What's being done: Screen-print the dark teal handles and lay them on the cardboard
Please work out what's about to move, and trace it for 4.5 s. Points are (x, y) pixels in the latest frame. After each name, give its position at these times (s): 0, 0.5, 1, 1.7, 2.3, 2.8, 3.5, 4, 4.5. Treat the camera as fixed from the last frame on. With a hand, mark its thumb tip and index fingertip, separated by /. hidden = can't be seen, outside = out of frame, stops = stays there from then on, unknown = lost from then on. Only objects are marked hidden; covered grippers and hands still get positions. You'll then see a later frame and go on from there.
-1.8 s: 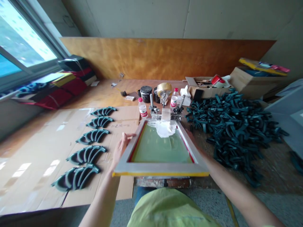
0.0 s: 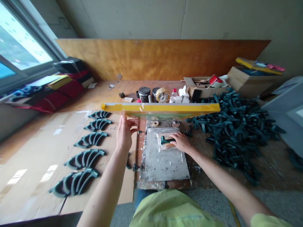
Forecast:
aluminium screen-printing frame with green mesh: (161, 113) (158, 112) (158, 112) (161, 148) (160, 153) (160, 153) (161, 119) (157, 112) (157, 112)
small ink-covered squeegee: hidden hidden hidden (165, 116) (167, 139) (168, 144) hidden hidden hidden
dark teal curved handle: (168, 140) (123, 158) hidden hidden (119, 163) stops
dark teal curved handle: hidden hidden (187, 134) hidden hidden hidden (168, 141) (150, 158) (115, 170)
left hand: (127, 118)/(134, 119) (127, 159)/(131, 167) unknown
right hand: (171, 141)/(170, 137) (193, 142)/(190, 141) (186, 137)/(182, 130) (182, 132)/(178, 133) (172, 138)/(167, 141) (170, 143)/(165, 145) (179, 130)/(178, 129) (162, 158)/(159, 157) (202, 124)/(199, 122)

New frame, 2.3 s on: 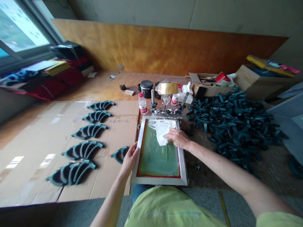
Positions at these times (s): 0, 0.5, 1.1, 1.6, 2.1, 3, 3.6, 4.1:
aluminium screen-printing frame with green mesh: (160, 151) (160, 151) (164, 116) (160, 109) (160, 109) (161, 149) stops
small ink-covered squeegee: (168, 136) (169, 142) hidden hidden hidden (169, 115) (167, 140) (169, 141)
dark teal curved handle: hidden hidden (168, 138) (149, 155) (113, 163) (110, 167) stops
left hand: (139, 148)/(138, 143) (139, 148)/(138, 144) (128, 112)/(136, 114) (151, 155)/(155, 158) (115, 163)/(116, 172) (130, 136)/(136, 135) (140, 148)/(138, 144) (140, 148)/(139, 145)
right hand: (173, 136)/(168, 139) (171, 141)/(165, 142) (181, 128)/(180, 128) (162, 156)/(159, 155) (205, 123)/(202, 121) unknown

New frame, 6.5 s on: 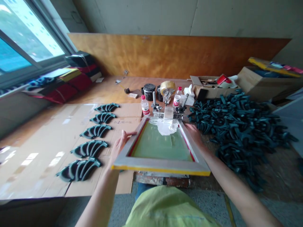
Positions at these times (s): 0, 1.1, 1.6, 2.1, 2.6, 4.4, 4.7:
aluminium screen-printing frame with green mesh: (162, 144) (161, 150) (161, 148) (164, 106) stops
small ink-covered squeegee: (169, 113) (166, 139) (168, 110) stops
dark teal curved handle: hidden hidden hidden (168, 136) (158, 151) (157, 162) (160, 160)
white tissue: hidden hidden hidden hidden hidden (196, 121) (190, 147)
left hand: (126, 132)/(136, 134) (140, 150)/(139, 146) (130, 137)/(137, 137) (142, 125)/(146, 126) (162, 149)/(163, 154) (163, 149)/(163, 154) (188, 143)/(184, 136)
right hand: (183, 131)/(180, 126) (171, 139)/(166, 140) (174, 115)/(173, 106) (171, 140)/(171, 139) (164, 159)/(164, 159) (198, 119)/(198, 120) (193, 144)/(192, 144)

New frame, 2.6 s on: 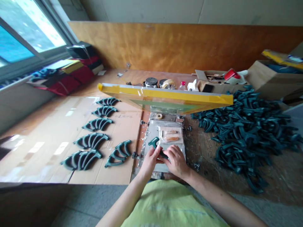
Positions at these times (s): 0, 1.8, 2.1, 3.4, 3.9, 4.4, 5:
dark teal curved handle: (157, 147) (156, 157) (158, 155) stops
white tissue: hidden (198, 118) (190, 146) hidden (195, 148) (194, 150) (198, 158)
clear plastic bottle with red cap: (146, 99) (146, 99) (146, 99) (144, 98) (147, 118) (152, 146) (180, 151)
left hand: (160, 146)/(162, 150) (162, 145)/(161, 150) (187, 141)/(184, 134) (131, 98)/(133, 99) unknown
right hand: (162, 156)/(162, 155) (200, 117)/(200, 117) (193, 142)/(192, 142) unknown

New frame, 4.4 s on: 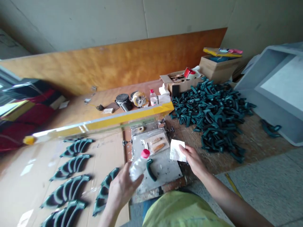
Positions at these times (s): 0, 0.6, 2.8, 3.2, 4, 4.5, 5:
dark teal curved handle: (150, 170) (150, 170) (150, 170) (151, 167) (151, 174) (144, 162) (152, 165)
white tissue: (178, 151) (183, 157) (177, 151) (173, 153) (154, 167) (176, 170) (167, 156)
clear plastic bottle with red cap: (139, 166) (167, 157) (121, 117) stops
left hand: (140, 173)/(134, 167) (162, 166)/(160, 157) unknown
right hand: (179, 146)/(175, 149) (186, 150)/(181, 157) (179, 147)/(177, 148) (173, 151)/(172, 150) (163, 171)/(149, 167) (180, 167)/(169, 166) (171, 153)/(167, 150)

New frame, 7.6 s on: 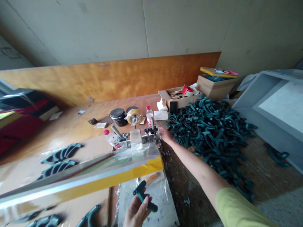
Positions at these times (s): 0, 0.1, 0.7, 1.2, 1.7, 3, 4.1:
aluminium screen-printing frame with green mesh: (97, 175) (97, 175) (97, 175) (97, 175) (97, 175) (97, 175) (108, 218)
dark teal curved handle: (144, 195) (145, 196) (183, 190) (173, 165) (173, 165) (173, 165) hidden
dark teal curved handle: hidden hidden hidden hidden (234, 175) (181, 172) hidden
left hand: (147, 197)/(145, 193) (148, 194)/(146, 190) (193, 199)/(188, 187) (182, 216)/(179, 208) (169, 216)/(167, 208) outside/(122, 218) (44, 220)/(73, 205)
right hand: (159, 133)/(157, 131) (158, 135)/(156, 131) (194, 192)/(191, 178) (192, 172)/(187, 165) (235, 174)/(234, 170) (185, 177)/(188, 174) unknown

